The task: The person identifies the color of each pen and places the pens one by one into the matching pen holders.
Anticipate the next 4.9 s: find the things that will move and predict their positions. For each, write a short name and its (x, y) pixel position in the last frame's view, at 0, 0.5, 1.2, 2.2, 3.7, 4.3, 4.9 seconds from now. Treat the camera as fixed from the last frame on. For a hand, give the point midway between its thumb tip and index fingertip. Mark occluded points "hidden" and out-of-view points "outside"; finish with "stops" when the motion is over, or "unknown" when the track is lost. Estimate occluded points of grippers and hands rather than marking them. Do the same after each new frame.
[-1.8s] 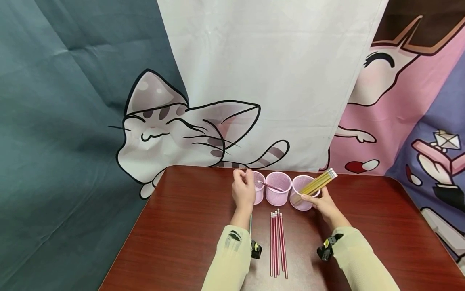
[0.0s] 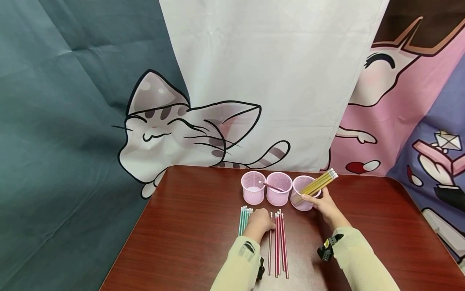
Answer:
red pencil with white eraser: (270, 244) (268, 242) (272, 230) (275, 210) (269, 180) (266, 181) (269, 186)
left hand: (270, 226) (270, 225) (277, 216) (277, 196) (265, 173) (258, 175) (263, 184)

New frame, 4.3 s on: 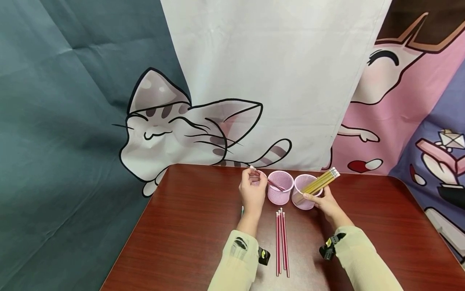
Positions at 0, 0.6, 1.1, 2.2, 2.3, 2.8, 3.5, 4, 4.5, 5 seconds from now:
red pencil with white eraser: (267, 180) (270, 185) (274, 186) stops
red pencil with white eraser: (277, 244) (277, 244) (277, 244) (277, 244) (277, 244) (277, 244) (275, 245) (273, 242) (273, 234) (277, 222)
left hand: (260, 174) (264, 183) (266, 187) (274, 218) (275, 223) (275, 227) (275, 227) (275, 226) (276, 220) (277, 208)

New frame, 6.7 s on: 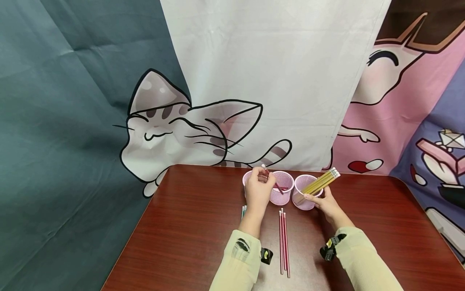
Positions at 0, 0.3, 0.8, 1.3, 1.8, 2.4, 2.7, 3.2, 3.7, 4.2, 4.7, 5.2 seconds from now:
red pencil with white eraser: (280, 243) (280, 243) (280, 243) (280, 243) (280, 243) (280, 243) (281, 243) (279, 243) (276, 241) (277, 235) (279, 225) (280, 214)
left hand: (269, 175) (268, 177) (273, 184) (275, 188) (273, 189) (278, 218) (279, 229) (276, 230) (276, 229) (278, 224) (279, 214) (279, 206)

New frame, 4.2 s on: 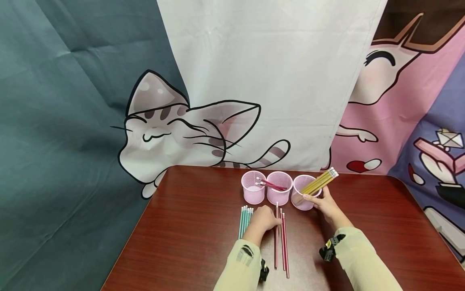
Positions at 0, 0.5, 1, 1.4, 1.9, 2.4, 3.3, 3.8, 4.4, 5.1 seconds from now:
red pencil with white eraser: (276, 235) (277, 225) (279, 214) (279, 207) (278, 195) (272, 183) (275, 187) stops
left hand: (277, 224) (277, 214) (278, 206) (278, 200) (277, 189) (269, 181) (272, 188) (273, 191) (273, 193) (280, 228)

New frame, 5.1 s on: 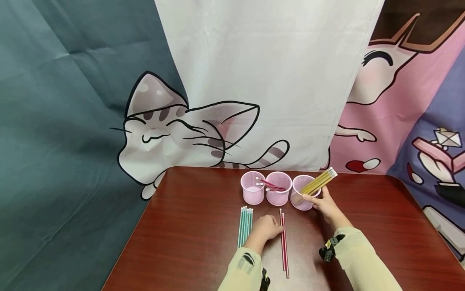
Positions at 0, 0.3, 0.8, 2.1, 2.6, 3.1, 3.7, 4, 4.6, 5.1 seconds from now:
red pencil with white eraser: (282, 240) (282, 240) (280, 240) (280, 238) (278, 229) (283, 203) (283, 193) (284, 189) (273, 175) (275, 180)
left hand: (279, 228) (281, 234) (278, 233) (281, 230) (282, 221) (284, 200) (282, 185) (283, 180) (268, 171) (270, 176)

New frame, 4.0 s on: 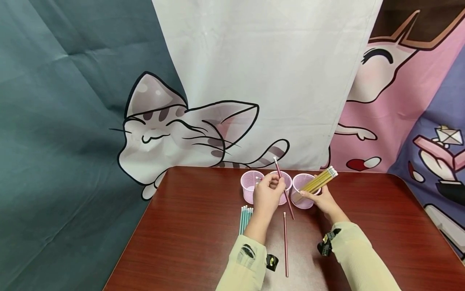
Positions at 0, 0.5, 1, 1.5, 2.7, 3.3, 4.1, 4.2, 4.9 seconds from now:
red pencil with white eraser: (284, 188) (272, 175) (274, 180) (278, 184) (275, 186) stops
left hand: (282, 180) (268, 171) (269, 176) (274, 182) (272, 188) (270, 188) (274, 200) (279, 209) (284, 231)

